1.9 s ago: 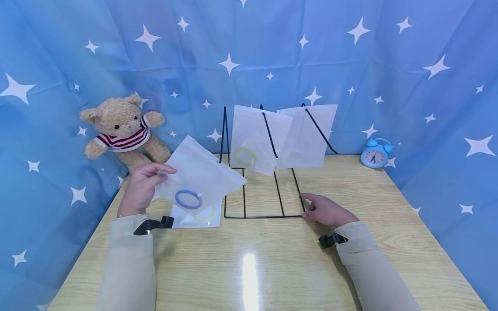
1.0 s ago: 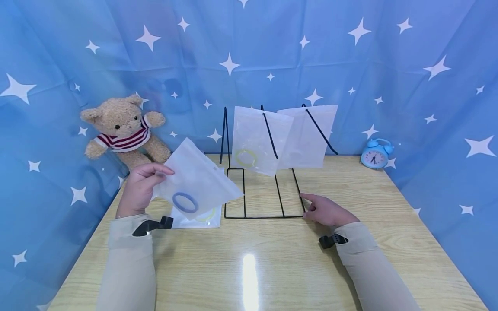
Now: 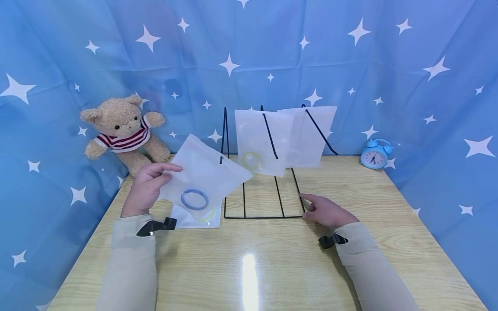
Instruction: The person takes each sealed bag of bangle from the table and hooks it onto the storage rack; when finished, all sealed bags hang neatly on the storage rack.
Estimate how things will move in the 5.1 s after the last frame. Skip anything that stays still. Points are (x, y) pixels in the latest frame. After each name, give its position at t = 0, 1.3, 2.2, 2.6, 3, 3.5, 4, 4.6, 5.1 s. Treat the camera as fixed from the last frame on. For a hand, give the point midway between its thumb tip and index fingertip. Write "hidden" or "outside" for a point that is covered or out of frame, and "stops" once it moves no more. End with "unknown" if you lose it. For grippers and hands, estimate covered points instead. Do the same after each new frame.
sealed bag with blue bangle: (202, 177) (209, 154) (216, 150) (216, 147) (221, 142) stops
sealed bag with yellow bangle: (196, 219) (196, 219) (196, 219) (196, 219) (196, 219) (196, 219) (196, 219) (196, 219) (200, 199)
left hand: (182, 172) (192, 165) (201, 162) (203, 164) (206, 165) (194, 166) (186, 184) (184, 190) (181, 190)

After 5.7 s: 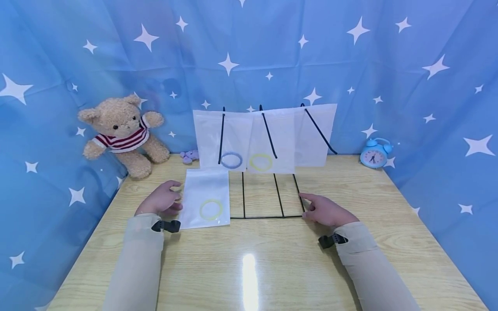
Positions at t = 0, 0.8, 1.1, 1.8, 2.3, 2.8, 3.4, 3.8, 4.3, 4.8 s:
sealed bag with yellow bangle: (205, 198) (206, 197) (205, 197) (204, 196) (201, 192) (191, 178) (177, 156) (168, 151) (157, 150) (157, 151)
left hand: (184, 190) (194, 199) (191, 199) (191, 198) (191, 194) (182, 179) (171, 165) (159, 162) (147, 164) (150, 164)

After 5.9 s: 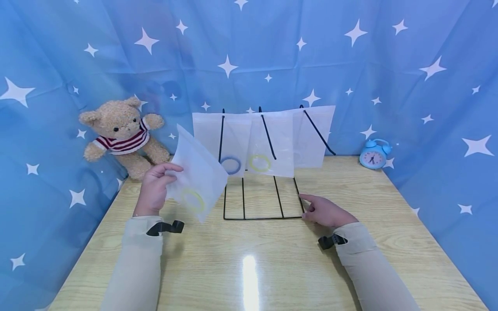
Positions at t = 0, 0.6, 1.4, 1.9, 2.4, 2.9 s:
sealed bag with yellow bangle: (195, 175) (203, 186) (208, 180) (211, 166) (214, 157) (217, 150)
left hand: (184, 174) (191, 178) (192, 176) (194, 172) (200, 169) (207, 169)

